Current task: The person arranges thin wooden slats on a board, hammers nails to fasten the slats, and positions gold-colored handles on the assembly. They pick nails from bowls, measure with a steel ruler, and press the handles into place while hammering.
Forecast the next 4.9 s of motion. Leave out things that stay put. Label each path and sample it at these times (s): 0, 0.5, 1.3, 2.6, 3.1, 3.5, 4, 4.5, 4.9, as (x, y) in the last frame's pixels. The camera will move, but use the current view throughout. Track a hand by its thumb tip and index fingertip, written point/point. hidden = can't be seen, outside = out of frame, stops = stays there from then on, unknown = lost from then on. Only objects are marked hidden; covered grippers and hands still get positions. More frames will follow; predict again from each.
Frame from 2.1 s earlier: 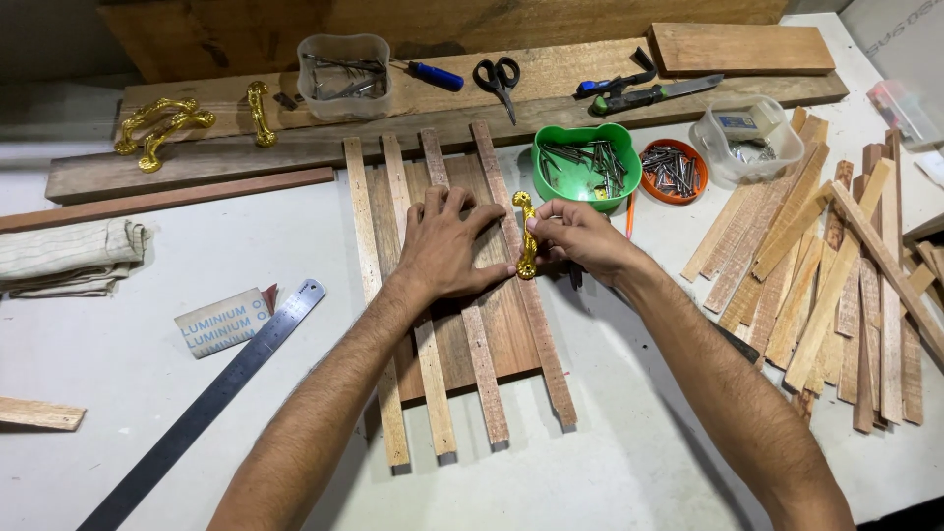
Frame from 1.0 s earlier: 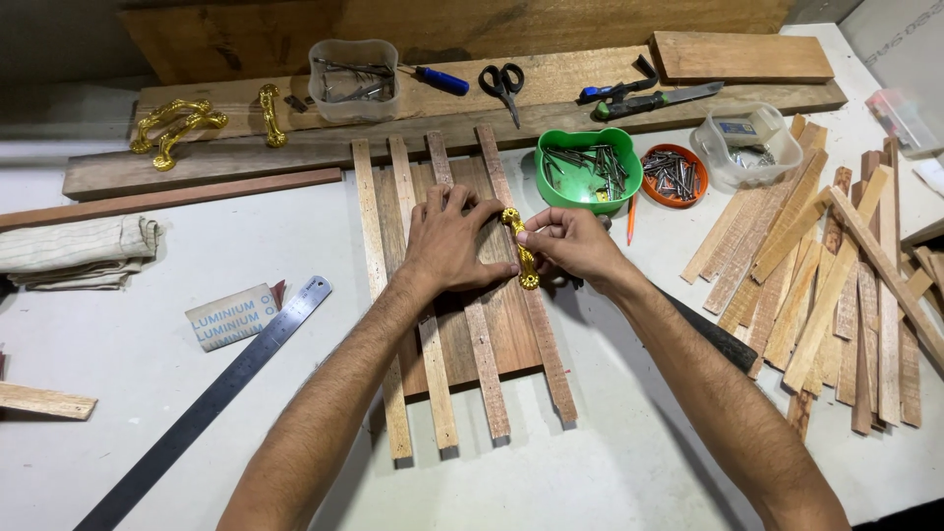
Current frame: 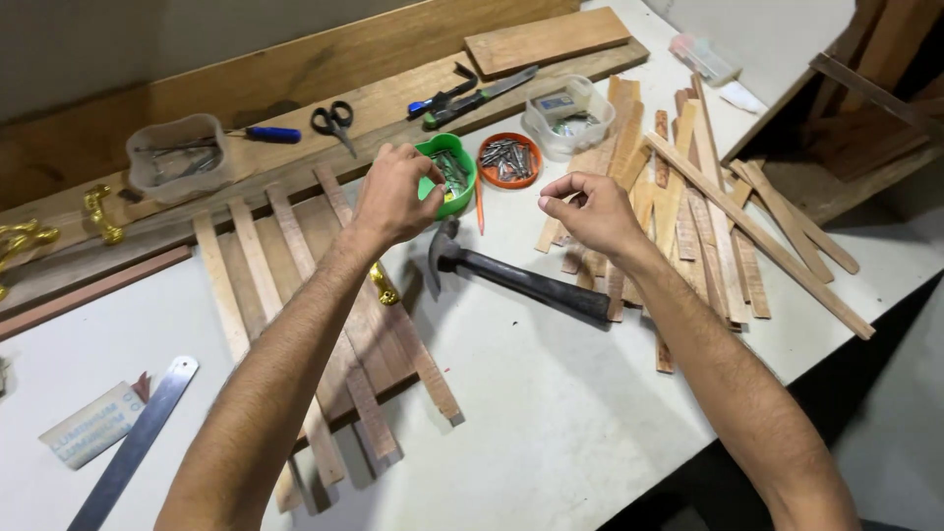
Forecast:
black-handled claw hammer: (509, 276) (509, 276) (509, 276) (509, 276) (506, 287) (508, 304) (497, 349) (495, 334) (482, 326)
small steel nail: hidden hidden hidden (434, 234) (374, 294) (373, 310) (377, 311) stops
left hand: (439, 188)/(436, 185) (476, 174)/(482, 166) (459, 172)/(462, 164) (434, 250)/(414, 243) (372, 303)/(372, 293) (373, 312)/(369, 313) (378, 322)/(372, 320) (375, 314)/(372, 310) (383, 315)/(380, 309)
right hand: (543, 201)/(545, 199) (521, 174)/(516, 170) (507, 171)/(516, 169) (443, 226)/(447, 202) (491, 301)/(495, 271) (487, 290)/(486, 289) (462, 312)/(452, 329) (456, 294)/(448, 310) (440, 303)/(449, 308)

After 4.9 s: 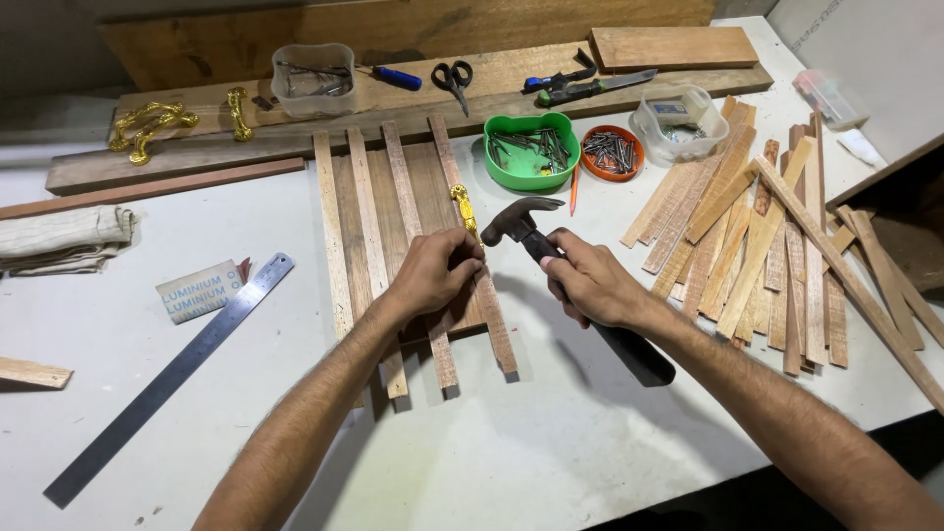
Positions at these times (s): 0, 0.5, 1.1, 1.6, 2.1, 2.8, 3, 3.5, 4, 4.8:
left hand: (478, 263)/(476, 257) (475, 264)/(462, 248) (473, 264)/(460, 249) (485, 279)/(467, 249) (475, 273)/(474, 270) (475, 275)/(469, 270) (476, 274)/(469, 266) (488, 300)/(465, 262) (488, 300)/(466, 256) (457, 251)/(434, 185)
right hand: (546, 259)/(549, 268) (535, 259)/(541, 264) (533, 275)/(536, 271) (536, 274)/(537, 283) (533, 280)/(535, 278) (529, 284)/(526, 278) (536, 273)/(534, 271) (528, 270)/(527, 269) (533, 255)/(531, 249) (463, 213)/(477, 190)

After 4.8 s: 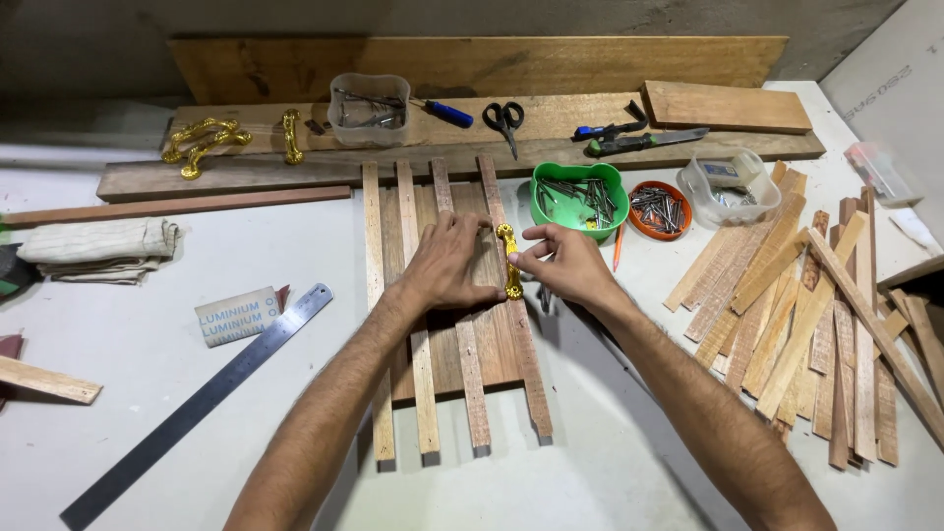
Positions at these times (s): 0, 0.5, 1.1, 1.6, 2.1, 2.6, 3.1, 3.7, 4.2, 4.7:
black-handled claw hammer: (606, 336) (606, 336) (606, 336) (606, 336) (606, 336) (606, 336) (606, 336) (606, 336) (606, 336) (629, 324)
small steel nail: hidden hidden hidden hidden hidden hidden hidden (670, 207) (594, 222) (488, 245)
left hand: (500, 296)/(484, 227) (508, 296)/(490, 232) (503, 298)/(492, 227) (485, 246)/(471, 232) (608, 198)/(590, 189) (645, 230)/(663, 204) (627, 220)/(652, 173) (654, 216)/(657, 198) (591, 221)/(594, 218) (480, 249)/(485, 241)
right hand: (513, 260)/(527, 236) (510, 264)/(506, 236) (510, 265)/(511, 241) (595, 233)/(611, 221) (729, 250)/(736, 240) (673, 233)/(670, 227) (663, 221)/(662, 210) (689, 221)/(685, 209) (605, 309)/(617, 287) (617, 331)/(623, 313)

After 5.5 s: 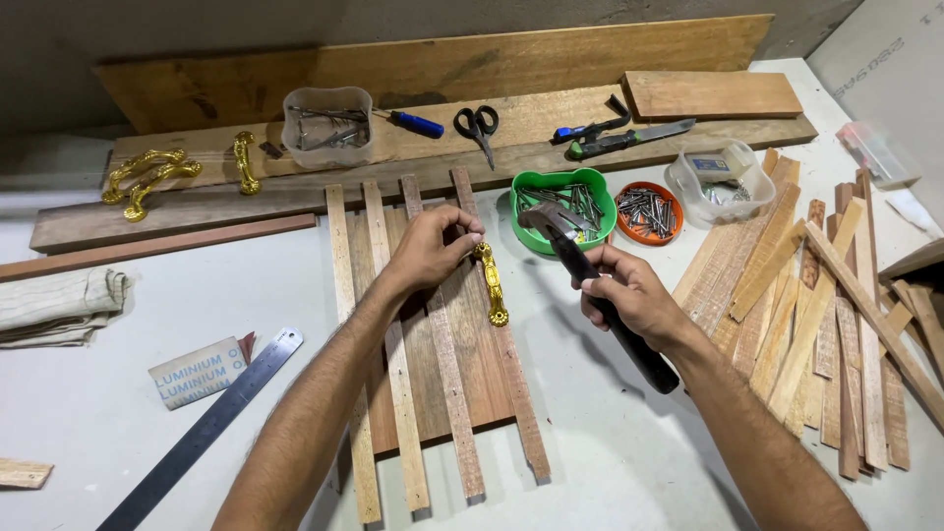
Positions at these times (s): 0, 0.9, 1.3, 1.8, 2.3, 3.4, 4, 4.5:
black-handled claw hammer: (597, 295) (585, 300) (578, 289) (574, 287) (582, 302) (585, 311) (582, 302) (574, 276)
left hand: (478, 236)/(475, 232) (480, 245)/(477, 242) (483, 250)/(478, 246) (482, 251)/(477, 246) (481, 251)/(477, 247) (493, 300)/(463, 231) (507, 316)/(469, 241) (509, 318)/(466, 239)
right hand: (587, 284)/(581, 279) (561, 285)/(560, 287) (539, 264)/(542, 266) (534, 260)/(545, 274) (550, 264)/(550, 281) (558, 272)/(555, 289) (550, 264)/(557, 286) (522, 248)/(531, 248)

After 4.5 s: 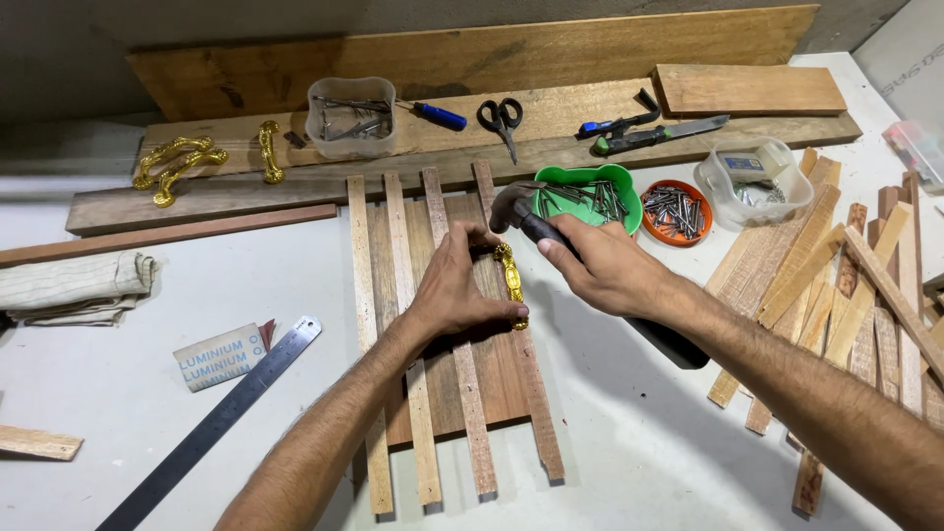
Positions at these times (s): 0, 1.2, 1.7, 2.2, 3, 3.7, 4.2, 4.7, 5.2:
black-handled claw hammer: (594, 274) (598, 288) (592, 284) (594, 276) (588, 294) (619, 322) (631, 335) stops
left hand: (526, 314)/(486, 233) (524, 313)/(487, 236) (525, 315)/(486, 238) (525, 315)/(486, 240) (524, 314)/(485, 239) (519, 324)/(485, 223) (498, 253)/(492, 243) (481, 239)/(489, 243) (481, 239)/(488, 243)
right hand: (543, 244)/(552, 245) (554, 255)/(563, 266) (546, 252)/(556, 260) (550, 240)/(562, 256) (541, 260)/(549, 269) (576, 298)/(581, 276) (575, 307)/(589, 298) (513, 300)/(516, 301) (512, 302)/(518, 304)

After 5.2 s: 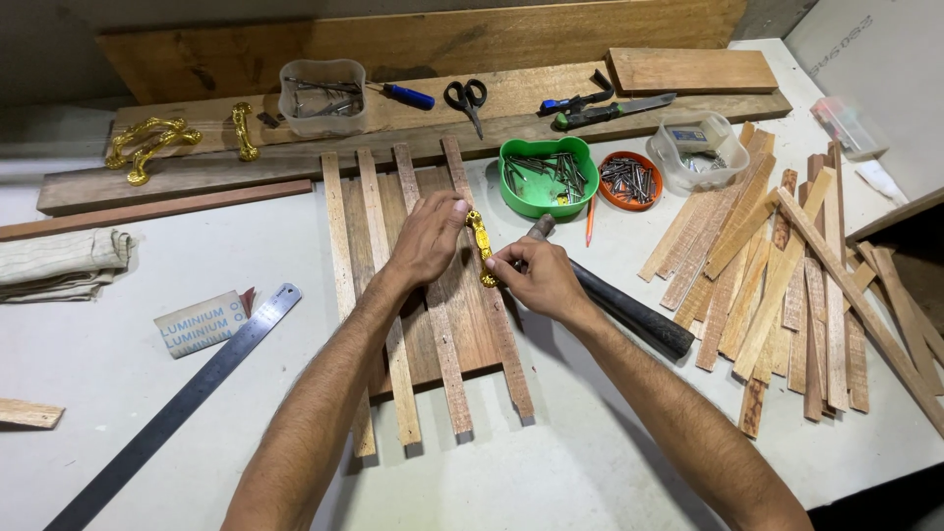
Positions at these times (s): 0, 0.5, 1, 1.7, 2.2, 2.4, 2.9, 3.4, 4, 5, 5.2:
black-handled claw hammer: (602, 292) (602, 292) (602, 292) (602, 292) (602, 292) (602, 292) (602, 292) (602, 292) (594, 295) (585, 329) (585, 330)
small steel nail: hidden hidden hidden hidden hidden (640, 182) (652, 159) (624, 204) (480, 249) (491, 280) (493, 281)
left hand: (458, 204)/(465, 212) (460, 207)/(466, 210) (505, 216)/(484, 190) (598, 191)/(603, 156) (584, 181)/(593, 165) (579, 178)/(590, 165) (595, 170)/(608, 152) (630, 214)/(629, 196) (476, 257)/(479, 249) (487, 285)/(482, 280) (494, 289)/(483, 281)
right hand: (489, 263)/(495, 266) (489, 264)/(496, 268) (560, 268)/(565, 258) (653, 195)/(644, 192) (636, 189)/(640, 185) (646, 181)/(644, 177) (657, 163)/(652, 164) (633, 206)/(618, 212) (589, 309)/(605, 292) (568, 301)/(553, 320) (567, 302)/(552, 321)

